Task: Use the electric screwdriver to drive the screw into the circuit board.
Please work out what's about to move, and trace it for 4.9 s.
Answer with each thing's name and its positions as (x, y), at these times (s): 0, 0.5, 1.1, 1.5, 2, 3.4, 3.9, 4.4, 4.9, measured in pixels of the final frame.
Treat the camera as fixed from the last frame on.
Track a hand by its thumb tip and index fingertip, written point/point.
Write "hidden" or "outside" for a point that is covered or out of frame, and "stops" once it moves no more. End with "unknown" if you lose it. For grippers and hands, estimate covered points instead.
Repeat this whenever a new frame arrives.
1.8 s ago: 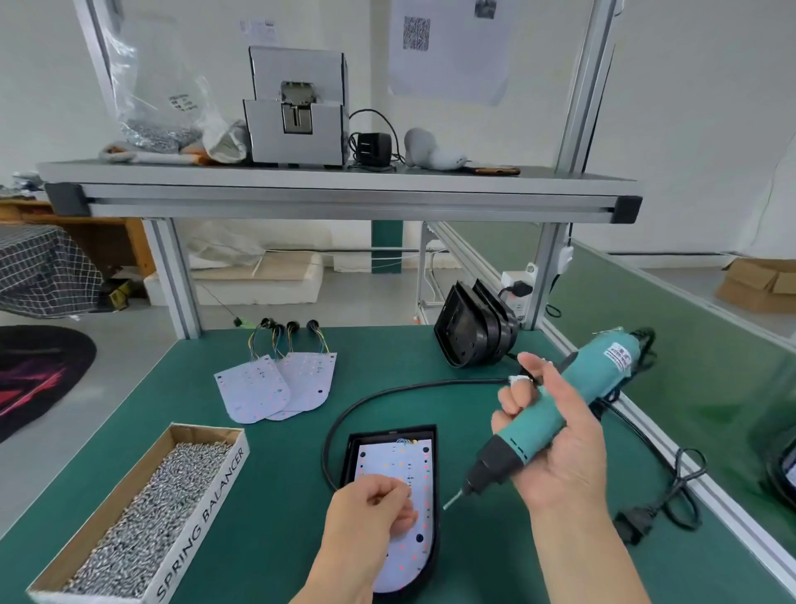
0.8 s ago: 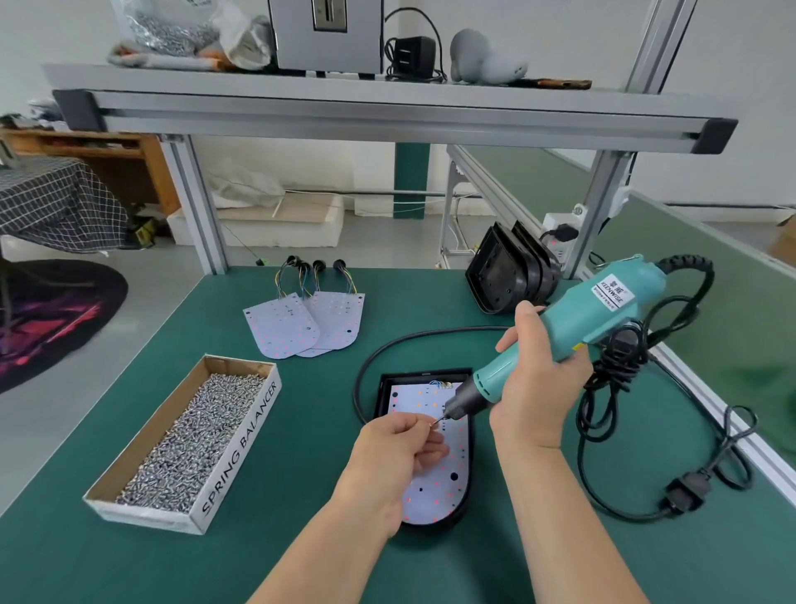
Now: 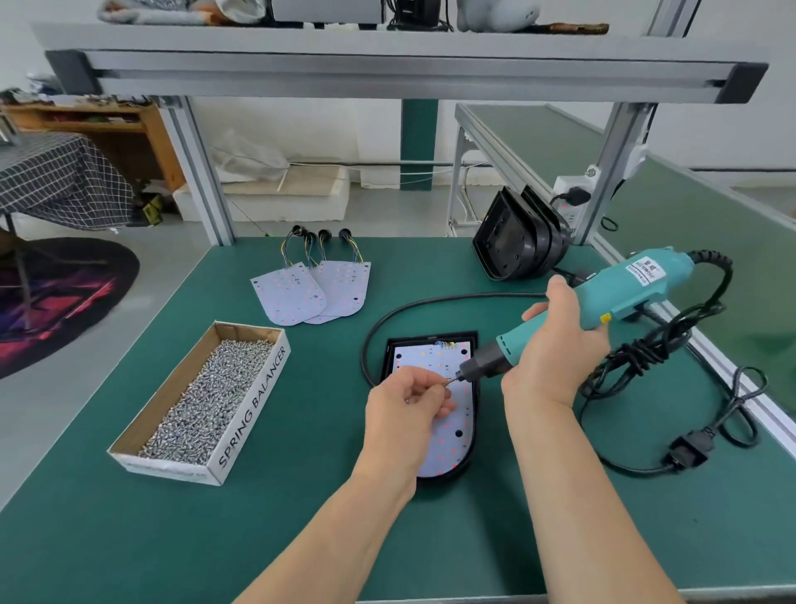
teal electric screwdriver: (582, 309) (615, 294) (647, 314) (630, 285) (577, 259) (529, 248) (527, 250) (623, 277) (688, 339)
black casing with fitted circuit board: (435, 408) (435, 408) (456, 409) (460, 411) (458, 415) (459, 415) (459, 415) (455, 409) (466, 404)
small silver screw: (445, 384) (453, 374) (490, 370) (486, 358) (488, 364) hidden hidden hidden hidden
left hand: (434, 393)/(442, 388) (396, 351)/(393, 348) (445, 366)/(406, 362) (448, 367)/(417, 371) (447, 369)/(405, 367) (450, 371)/(419, 364) (446, 371)/(419, 372) (439, 344)/(388, 361) (372, 389)/(391, 383)
right hand: (553, 279)/(561, 295) (579, 264)/(587, 278) (626, 274)/(631, 287) (600, 257)/(608, 269) (535, 243)/(540, 260) (494, 245)/(506, 273) (491, 252)/(501, 276) (576, 254)/(584, 276) (639, 301)/(644, 328)

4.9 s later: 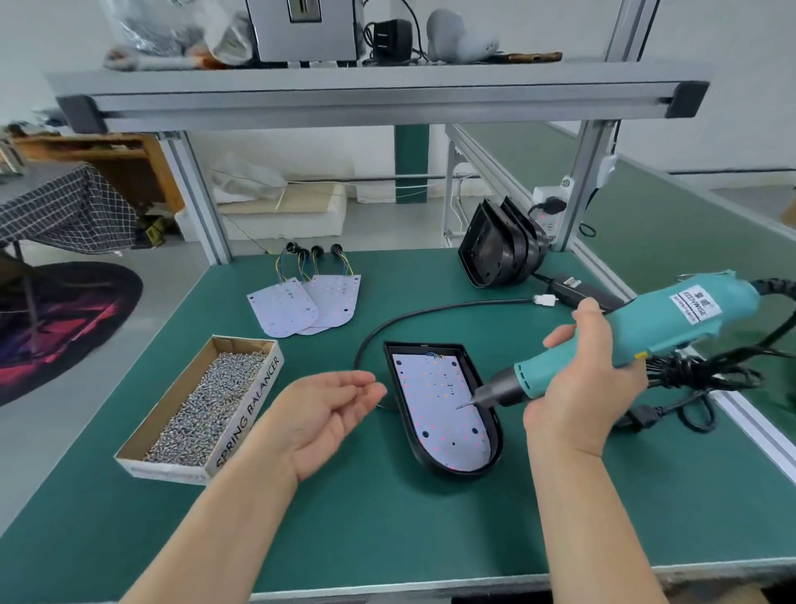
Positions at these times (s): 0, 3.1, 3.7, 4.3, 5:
teal electric screwdriver: (628, 334) (639, 321) (563, 326) (530, 328) (517, 329)
small silver screw: hidden (444, 403) (460, 433) (449, 438) (447, 440)
left hand: (357, 394)/(374, 387) (444, 420)/(453, 399) (430, 401)/(402, 410) (421, 402)/(397, 409) (421, 401)/(395, 408)
right hand: (585, 302)/(591, 326) (592, 283)/(596, 325) (517, 310)/(519, 341) (485, 318)/(493, 350) (472, 319)/(480, 343)

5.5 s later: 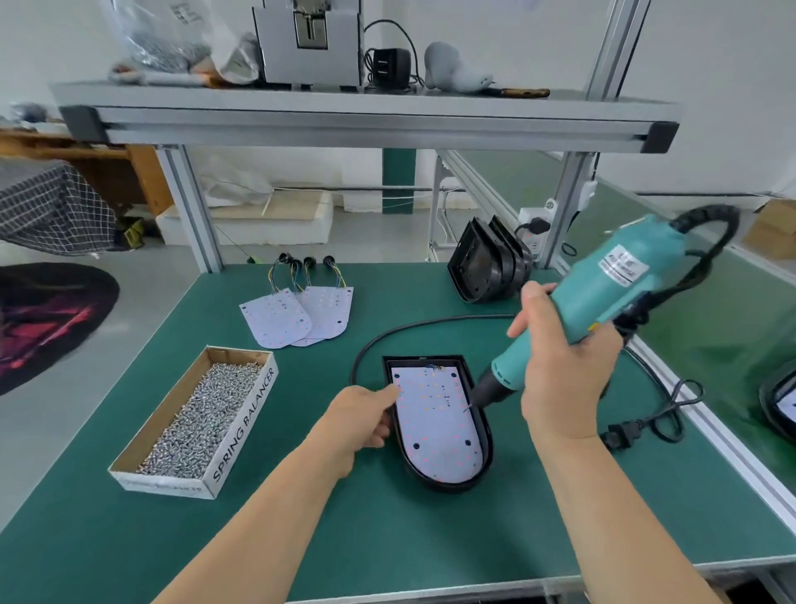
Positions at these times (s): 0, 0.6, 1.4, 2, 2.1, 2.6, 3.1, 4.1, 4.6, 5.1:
teal electric screwdriver: (578, 303) (612, 330) (628, 326) (607, 325) (600, 327) (574, 280) (455, 282) (432, 280) (451, 273) (570, 357)
black casing with fitted circuit board: (438, 420) (447, 421) (447, 421) (447, 421) (447, 421) (443, 420) (438, 427) (438, 428) (440, 424) (415, 414)
small silver screw: hidden hidden (426, 411) (425, 401) (423, 400) (440, 371) (401, 378) (401, 380) hidden hidden
left hand: (396, 393)/(385, 410) (393, 396)/(395, 403) (427, 430)/(430, 413) (423, 411)/(422, 401) (421, 412)/(422, 401) (422, 389)/(396, 389) (412, 402)/(408, 406) (414, 402)/(409, 409) (419, 400)/(414, 409) (391, 391)/(396, 374)
right hand: (532, 287)/(529, 312) (568, 293)/(561, 317) (570, 293)/(555, 327) (564, 293)/(565, 316) (561, 295)/(567, 319) (532, 257)/(530, 274) (423, 272)/(435, 301) (402, 275)/(420, 304) (414, 261)/(423, 289) (546, 335)/(566, 347)

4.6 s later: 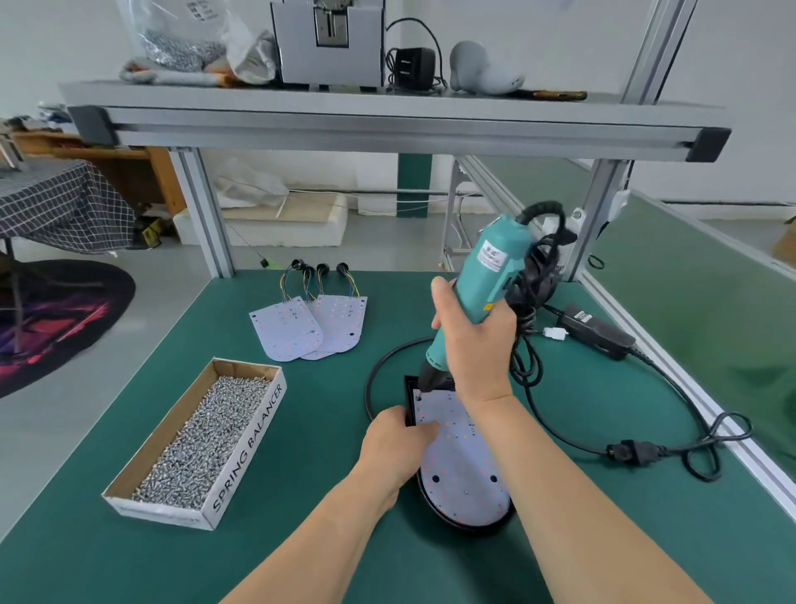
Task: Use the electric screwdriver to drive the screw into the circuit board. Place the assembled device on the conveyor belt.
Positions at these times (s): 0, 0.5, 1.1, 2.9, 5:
teal electric screwdriver: (476, 293) (603, 384) (591, 400) stops
black casing with fitted circuit board: (458, 453) (431, 442) (430, 446) hidden outside
left hand: (435, 426)/(429, 434) (405, 415)/(411, 397) (400, 414)/(409, 402) unknown
right hand: (436, 278)/(443, 308) (574, 358)/(595, 372) (494, 354)/(481, 316) unknown

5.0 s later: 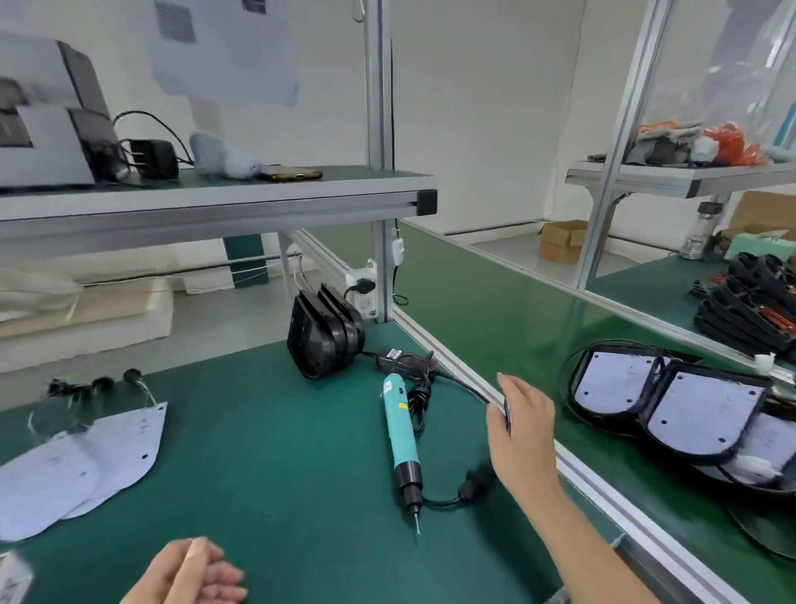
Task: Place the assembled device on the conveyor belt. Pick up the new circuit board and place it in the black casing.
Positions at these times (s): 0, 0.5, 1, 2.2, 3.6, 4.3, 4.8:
empty black casing: (311, 338) (311, 338) (311, 338) (278, 424) (274, 503) (247, 564) outside
white LED circuit board with cable: (44, 486) (44, 486) (44, 486) (44, 486) (68, 468) outside (116, 438)

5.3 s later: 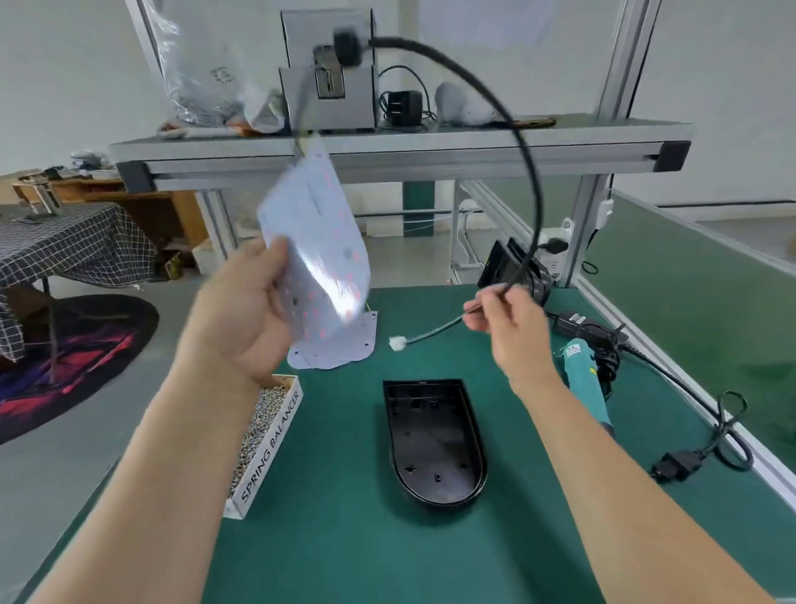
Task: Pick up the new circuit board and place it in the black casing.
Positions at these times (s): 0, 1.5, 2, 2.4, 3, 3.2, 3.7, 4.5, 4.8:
empty black casing: (434, 442) (480, 392) (462, 378) (450, 369) (410, 335) (438, 363) (436, 359) (429, 366) (438, 371)
white LED circuit board with cable: (317, 247) (429, 406) (412, 405) (398, 392) (367, 348) (403, 383) (397, 394) (407, 423) (409, 429)
left hand: (283, 241)/(298, 223) (400, 391)/(415, 370) (381, 389)/(399, 363) (371, 377)/(389, 350) (330, 346)/(346, 314) (371, 377)/(385, 359) (375, 389)/(384, 362) (401, 395)/(410, 398) (405, 406)/(400, 424)
right hand: (487, 295)/(478, 301) (465, 331)/(458, 323) (475, 361)/(455, 313) (439, 361)/(435, 373) (502, 332)/(486, 325) (421, 236)/(420, 189) (445, 263)/(427, 228) (426, 331)/(437, 308) (439, 336)/(433, 324)

